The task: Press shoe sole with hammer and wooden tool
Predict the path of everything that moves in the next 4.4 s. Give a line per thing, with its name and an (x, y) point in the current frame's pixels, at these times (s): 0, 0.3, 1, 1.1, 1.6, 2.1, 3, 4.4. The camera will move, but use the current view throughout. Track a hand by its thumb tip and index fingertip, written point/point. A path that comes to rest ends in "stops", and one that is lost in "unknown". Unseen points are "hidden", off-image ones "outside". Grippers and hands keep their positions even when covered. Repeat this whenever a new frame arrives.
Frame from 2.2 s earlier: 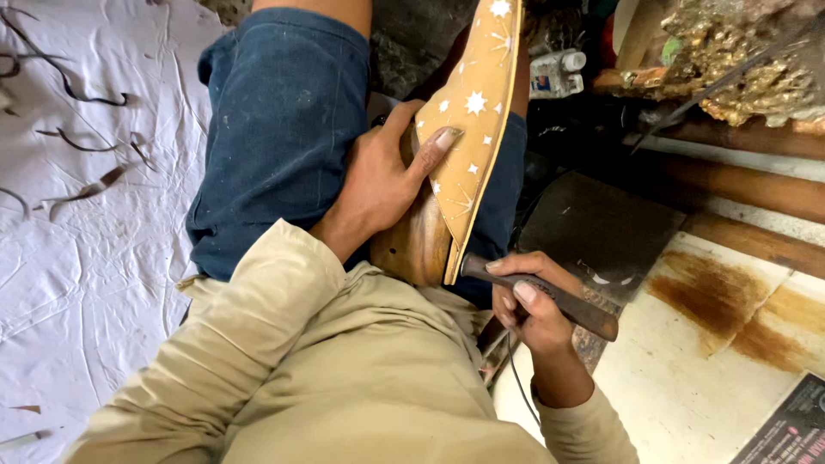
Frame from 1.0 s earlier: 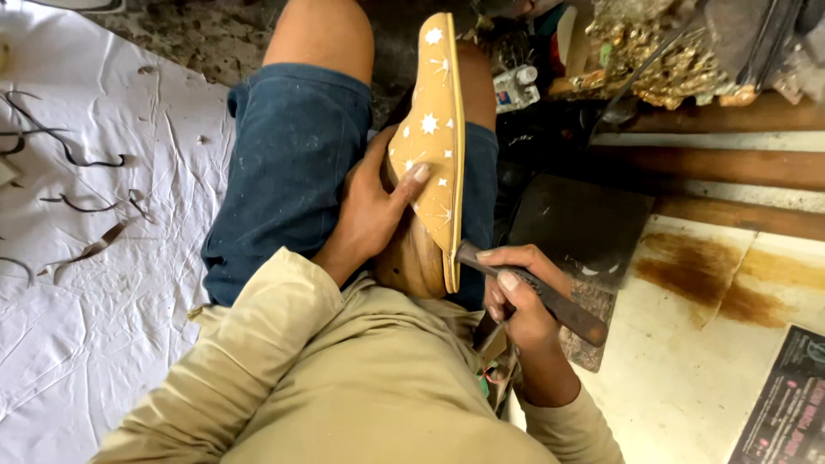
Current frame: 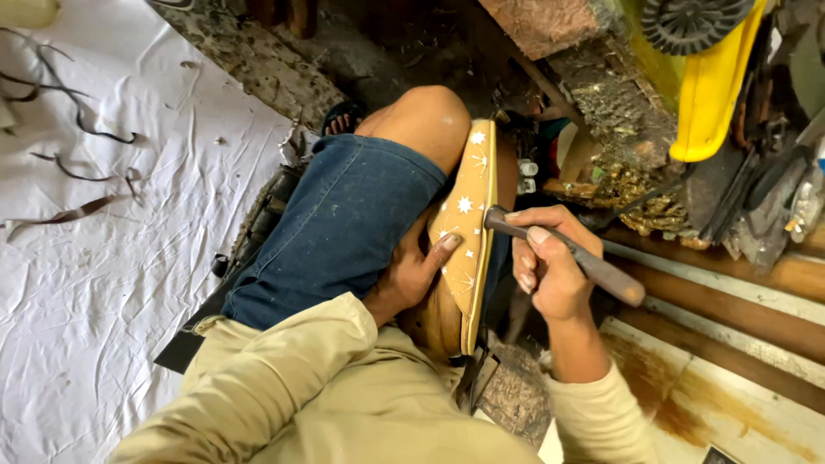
tan slipper with white stars: (464, 226) (462, 228) (482, 249) (474, 250) (468, 223) (463, 228) (455, 227) (505, 249)
wooden shoe last: (438, 313) (428, 318) (431, 306) (422, 306) (416, 264) (410, 257) (404, 262) (442, 181)
cobbler's hammer with wooden handle: (548, 255) (568, 251) (523, 338) (532, 330) (576, 233) (579, 198) (575, 157) (588, 304)
left hand: (463, 224)/(436, 184) (464, 246)/(443, 193) (532, 107)/(543, 130) (526, 102)/(530, 147) (518, 100)/(520, 133) (508, 102)/(515, 128) (497, 108)/(508, 135) (565, 178)/(565, 208)
right hand: (534, 233)/(511, 219) (572, 220)/(541, 206) (468, 294)/(506, 252) (492, 302)/(511, 261) (564, 222)/(543, 209) (561, 193)/(530, 195) (559, 124)/(528, 127) (592, 294)/(559, 270)

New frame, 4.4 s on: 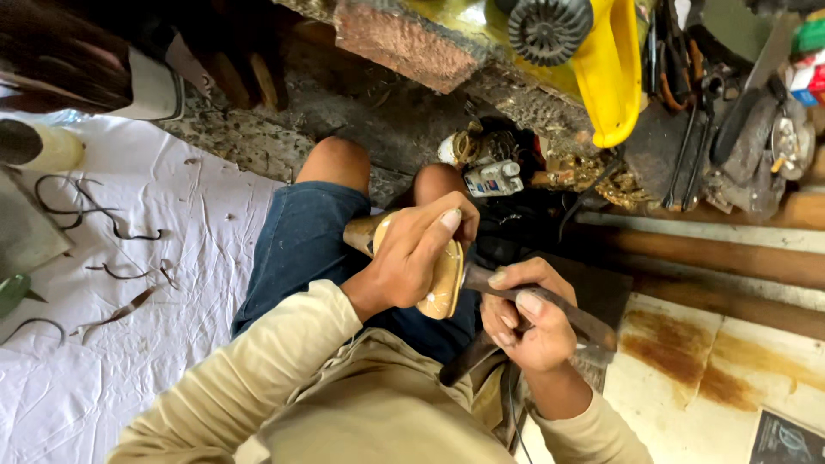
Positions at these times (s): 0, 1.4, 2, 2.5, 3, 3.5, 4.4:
tan slipper with white stars: (438, 277) (390, 291) (404, 244) (400, 243) (399, 251) (395, 248) (406, 299)
wooden shoe last: (367, 235) (360, 238) (378, 195) (374, 190) (381, 189) (378, 189) (405, 223)
cobbler's hammer with wooden handle: (522, 309) (483, 348) (469, 368) (469, 351) (471, 319) (465, 276) (493, 314)
left hand: (459, 211)/(475, 232) (308, 274)/(333, 287) (397, 226)/(402, 238) (400, 224)/(405, 242) (400, 236)/(406, 246) (393, 236)/(394, 244) (408, 289)/(400, 284)
right hand: (523, 300)/(492, 284) (464, 355)/(438, 351) (438, 346)/(419, 333) (441, 341)/(423, 326) (447, 302)/(431, 295) (450, 255)/(434, 252) (477, 299)/(459, 288)

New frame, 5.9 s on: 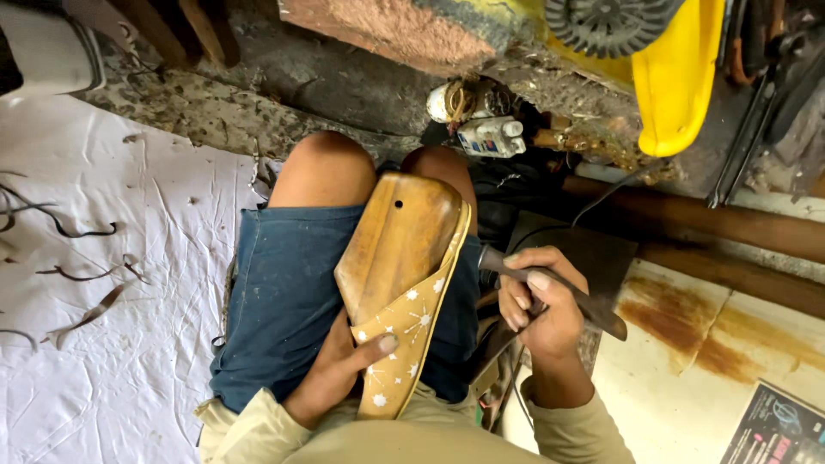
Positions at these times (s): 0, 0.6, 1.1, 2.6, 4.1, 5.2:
tan slipper with white stars: (402, 329) (406, 342) (397, 307) (401, 316) (415, 247) (408, 258)
wooden shoe last: (393, 245) (426, 213) (387, 214) (400, 214) (348, 255) (371, 287)
cobbler's hammer with wooden handle: (539, 296) (541, 282) (514, 282) (515, 263) (453, 250) (492, 283)
left hand: (393, 339)/(391, 291) (450, 280)/(437, 181) (429, 259)/(402, 159) (444, 270)/(423, 171) (336, 204)/(307, 165) (324, 222)/(303, 180)
right hand: (531, 280)/(511, 266) (498, 262)/(478, 248) (499, 250)/(501, 212) (481, 266)/(495, 265) (434, 291)/(450, 274) (476, 322)/(498, 294)

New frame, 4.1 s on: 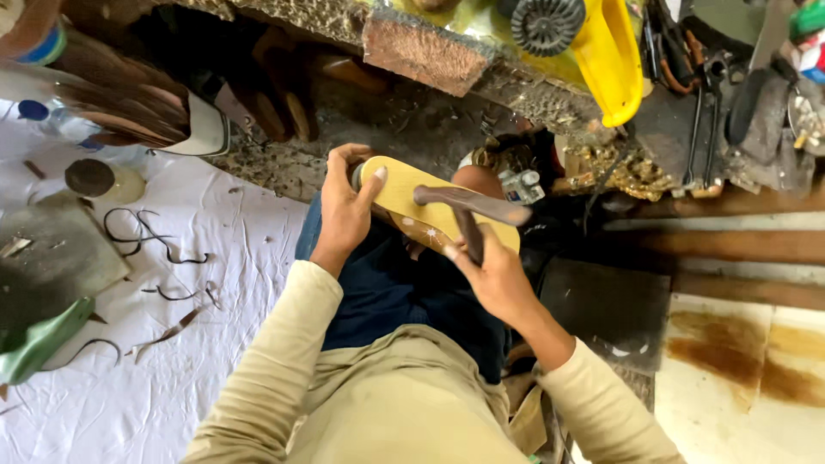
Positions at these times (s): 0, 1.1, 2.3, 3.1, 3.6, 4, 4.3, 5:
wooden shoe last: (387, 214) (403, 239) (346, 199) (410, 225) (328, 199) (336, 196) (327, 196) (332, 190)
cobbler's hammer with wooden handle: (467, 219) (499, 241) (741, 336) (807, 407) (503, 271) (570, 224) (711, 285) (792, 402)
left hand: (381, 169)/(364, 148) (372, 180)/(360, 155) (377, 191)/(360, 160) (425, 243)/(447, 161) (425, 230)/(437, 164) (428, 233)/(439, 166) (419, 233)/(428, 167) (433, 232)/(430, 168)
right hand: (453, 253)/(466, 242) (488, 274)/(505, 254) (642, 291)/(625, 298) outside (493, 274)/(497, 281) (596, 242)/(596, 239) (636, 251)/(604, 244) (737, 348)/(696, 324)

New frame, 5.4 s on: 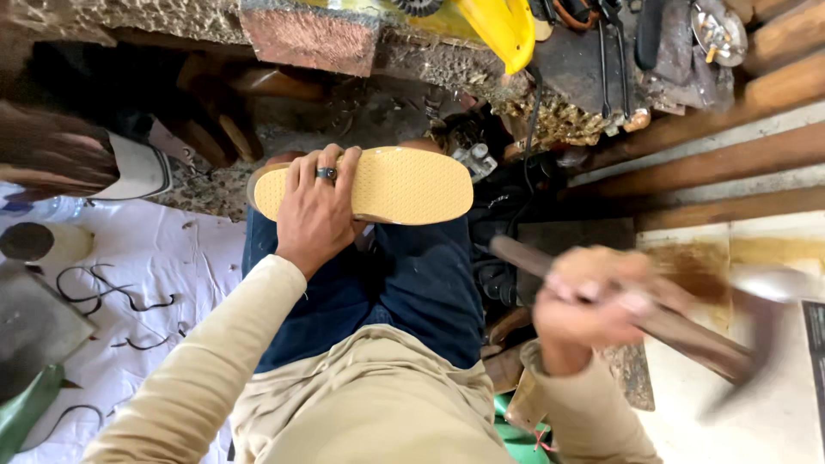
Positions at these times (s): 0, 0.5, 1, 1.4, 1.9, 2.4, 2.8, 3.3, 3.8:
tan slipper with white stars: (374, 186) (370, 174) (375, 186) (369, 185) (373, 188) (369, 193) (372, 194) (371, 191) (375, 207)
wooden shoe last: (254, 191) (249, 180) (252, 191) (244, 191) (251, 193) (248, 193) (246, 200) (244, 198) (254, 225)
cobbler's hammer with wooden handle: (670, 329) (459, 212) (555, 238) (506, 182) (681, 212) (640, 285) (540, 256) (509, 257) (509, 270)
left hand: (359, 216)/(356, 148) (357, 213)/(354, 147) (363, 221)/(354, 150) (360, 218)/(353, 150) (354, 218)/(357, 152) (354, 220)/(351, 153) (361, 227)/(349, 152) (366, 233)/(356, 152) (368, 221)/(363, 195)
right hand: (598, 272)/(598, 264) (433, 235)/(446, 208) (523, 230)/(510, 236) (504, 210)/(516, 197) (514, 218)/(520, 226) (540, 249)/(528, 254) (508, 254)/(518, 263) (493, 278)/(509, 278) (490, 277)/(486, 286)

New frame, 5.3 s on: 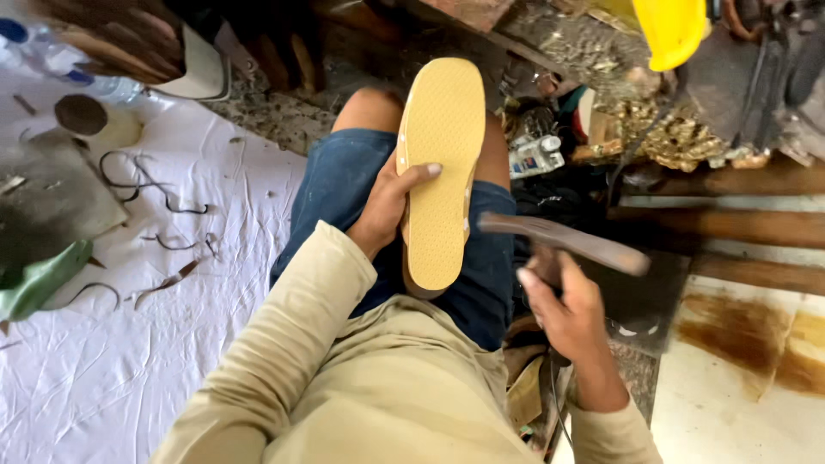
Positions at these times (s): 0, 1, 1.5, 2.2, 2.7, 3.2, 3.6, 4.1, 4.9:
tan slipper with white stars: (440, 168) (425, 161) (432, 153) (429, 114) (429, 168) (440, 182) (405, 131) (261, 77) (254, 99)
wooden shoe last: (420, 284) (496, 268) (511, 254) (524, 195) (507, 223) (503, 233) (463, 221) (476, 246) (392, 155)
cobbler's hammer with wooden handle: (548, 255) (546, 274) (546, 271) (619, 241) (751, 58) (762, 80) (762, 80) (762, 80) hidden
left hand: (441, 167)/(430, 136) (432, 176)/(427, 162) (433, 158)/(426, 152) (428, 139)/(414, 132) (415, 165)/(427, 152) (424, 191)/(436, 167) (366, 138)/(433, 133) (220, 73)/(317, 56) (194, 92)/(266, 78)
right hand: (527, 264)/(530, 254) (529, 281)/(521, 280) (535, 276)/(527, 268) (588, 257)/(583, 258) (730, 86)/(764, 74) (514, 197)/(507, 193) (471, 234)/(507, 225) (503, 269)/(528, 257) (407, 168)/(415, 154)

